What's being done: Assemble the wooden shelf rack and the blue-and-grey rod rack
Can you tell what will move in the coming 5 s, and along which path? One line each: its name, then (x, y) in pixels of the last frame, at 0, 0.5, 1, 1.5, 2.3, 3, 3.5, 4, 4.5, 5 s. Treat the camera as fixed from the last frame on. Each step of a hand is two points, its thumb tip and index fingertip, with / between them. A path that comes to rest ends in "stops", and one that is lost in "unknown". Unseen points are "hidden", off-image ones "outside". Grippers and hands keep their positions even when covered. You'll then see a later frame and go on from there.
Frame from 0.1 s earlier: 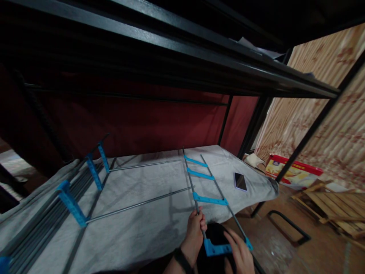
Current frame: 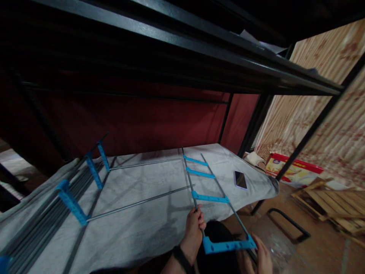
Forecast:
blue-and-grey rack side frame: (209, 195) (214, 192) (219, 169) (207, 173) (202, 172) (199, 171) (198, 171) (198, 173) (198, 174) (202, 178)
left hand: (204, 209)/(201, 210) (204, 211)/(204, 214) (175, 198)/(179, 195) (180, 192)/(183, 187) (181, 191)/(187, 187) (180, 194)/(187, 188) (179, 195)/(187, 190) (189, 194)/(192, 188) (197, 192)/(196, 191) (196, 192)/(196, 192)
right hand: (243, 250)/(247, 235) (262, 221)/(260, 223) (246, 181)/(250, 184) (234, 188)/(236, 188) (225, 189)/(226, 188) (217, 187)/(219, 184) (214, 192)/(216, 189) unknown

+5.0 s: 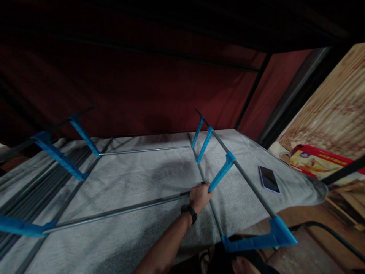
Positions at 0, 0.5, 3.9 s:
blue-and-grey rack side frame: (220, 174) (223, 172) (222, 160)
grey metal rod: (147, 150) (147, 150) (139, 153)
left hand: (210, 192)/(210, 191) (206, 193)/(208, 183) (176, 149)/(181, 149)

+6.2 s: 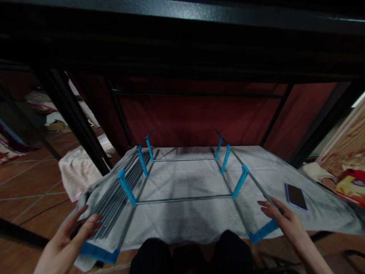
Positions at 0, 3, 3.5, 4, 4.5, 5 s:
blue-and-grey rack side frame: (240, 182) (244, 182) (244, 180) (248, 182) (254, 190) (254, 190)
blue-and-grey rack side frame: (128, 189) (124, 198) (124, 201) (126, 199) (131, 200) (131, 197)
left hand: (98, 213)/(96, 205) (95, 222)/(100, 223) (141, 211)/(140, 210) (145, 203)/(143, 206) (146, 205)/(144, 207) (146, 206)/(144, 205)
right hand: (265, 204)/(263, 198) (261, 202)/(259, 201) (238, 192)/(237, 193) (240, 194)/(237, 195) (243, 203)/(244, 205) (244, 204)/(242, 203)

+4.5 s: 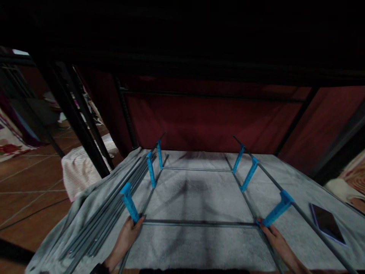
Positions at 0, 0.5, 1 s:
right hand: (261, 226)/(262, 228) (261, 226)/(257, 224) (262, 225)/(257, 222)

